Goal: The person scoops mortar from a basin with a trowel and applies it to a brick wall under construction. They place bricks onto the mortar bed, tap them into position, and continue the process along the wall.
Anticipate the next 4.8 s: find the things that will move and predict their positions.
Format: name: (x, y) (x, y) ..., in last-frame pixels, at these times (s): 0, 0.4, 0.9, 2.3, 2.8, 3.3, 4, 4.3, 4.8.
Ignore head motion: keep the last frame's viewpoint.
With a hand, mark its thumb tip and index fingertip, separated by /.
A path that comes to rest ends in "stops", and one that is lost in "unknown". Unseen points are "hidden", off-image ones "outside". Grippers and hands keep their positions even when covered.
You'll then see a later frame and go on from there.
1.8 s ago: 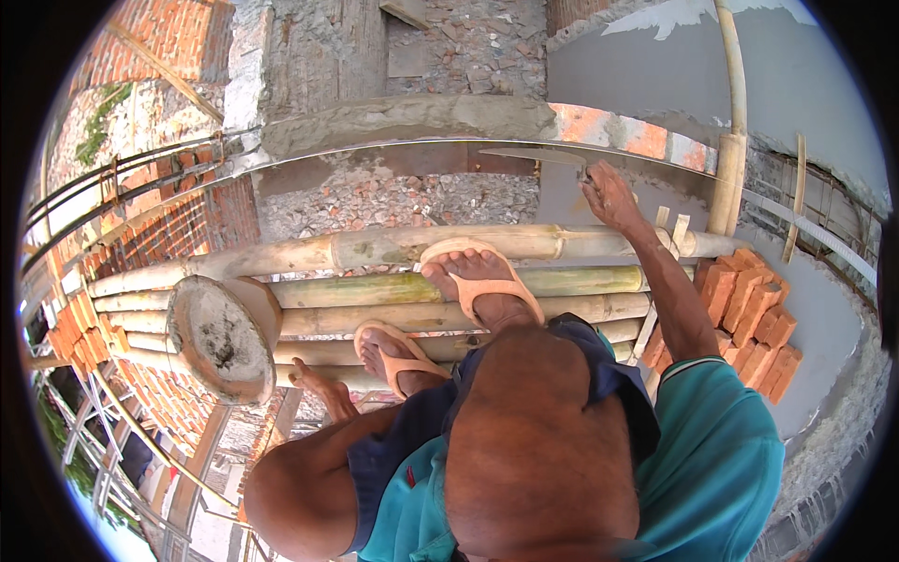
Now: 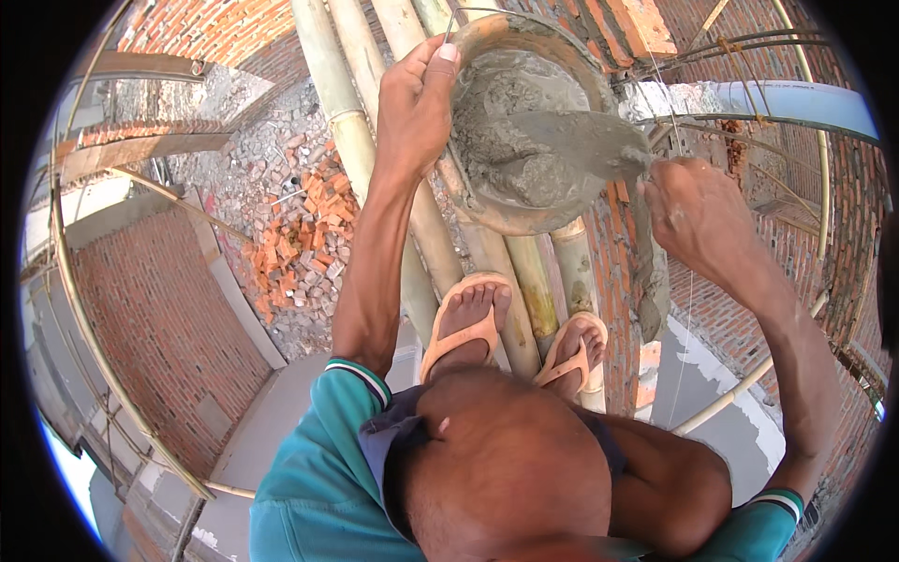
steel trowel with wooden handle: (601, 143) (565, 213) (559, 185) (646, 360) (635, 352) (644, 389) (647, 346) (642, 379) (645, 328)
round mortar bucket with wire handle: (525, 124) (544, 132) (492, 108) (385, 49) (380, 48) (371, 48) (387, 56) (376, 53) (441, 87)
left hand: (457, 50)/(458, 39) (502, 60)/(486, 46) (403, 38)/(421, 30) (363, 28)/(358, 31) (360, 27)/(355, 30) (339, 21)/(341, 24) (364, 24)/(353, 30) (346, 18)/(342, 25) (407, 14)/(421, 19)
right hand: (644, 193)/(661, 193) (589, 227)/(614, 258) (592, 215)/(603, 255) (634, 386)/(639, 389) (627, 377)/(617, 390) (633, 412)/(623, 419) (643, 371)/(640, 374) (641, 405)/(640, 407) (650, 374)/(654, 371)

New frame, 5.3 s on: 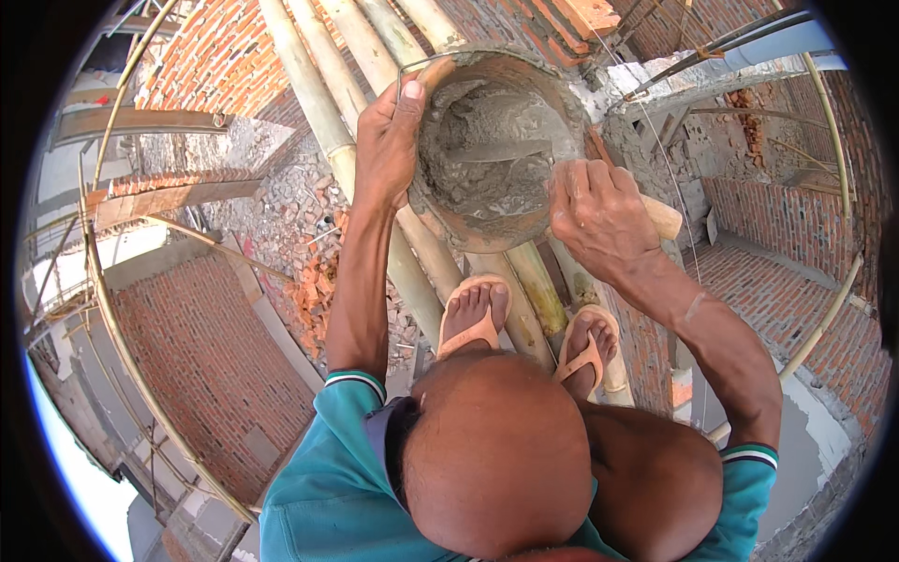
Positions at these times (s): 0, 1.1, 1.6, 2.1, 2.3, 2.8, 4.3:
steel trowel with wooden handle: (525, 149) (474, 136) (533, 110) (502, 209) (495, 210) (518, 73) (516, 215)
round mortar bucket with wire handle: (494, 152) (457, 150) (466, 155) (458, 155) (462, 154) (464, 147) (467, 158)
left hand: (418, 78)/(437, 73) (359, 127)/(379, 112) (380, 129)/(402, 111) (365, 136)/(386, 118) (369, 138)/(388, 122) (366, 127)/(391, 107) (377, 162)/(396, 141)
right hand: (574, 203)/(578, 187) (527, 150)/(536, 143) (576, 151)/(575, 142) (530, 218)/(564, 236) (514, 206)/(541, 241) (571, 105)/(592, 110) (547, 223)/(574, 232)

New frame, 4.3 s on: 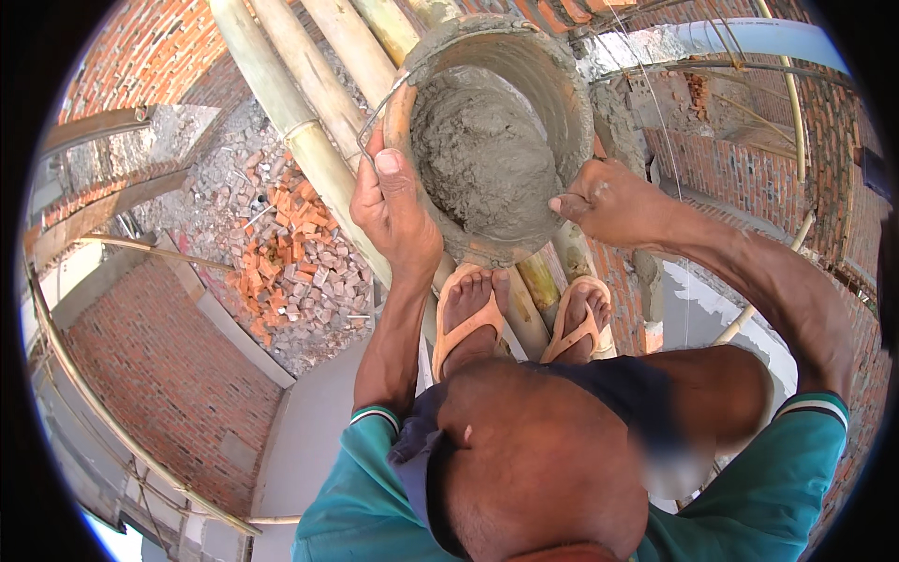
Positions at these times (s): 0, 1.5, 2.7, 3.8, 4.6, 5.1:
steel trowel with wooden handle: (523, 197) (559, 86) (539, 188) (576, 91) (589, 113) (608, 68)
round mortar bucket with wire handle: (487, 140) (494, 132) (504, 137) (506, 135) (504, 133) (512, 132)
left hand: (377, 148)/(387, 117) (377, 138)/(392, 104) (399, 155)/(400, 118) (402, 143)/(406, 110) (396, 141)/(403, 111) (423, 144)/(418, 111)
right hand: (559, 207)/(584, 215) (641, 120)/(642, 114) (575, 185)/(595, 225) (658, 129)/(659, 120) (638, 134)/(664, 146) (664, 125)/(676, 113)

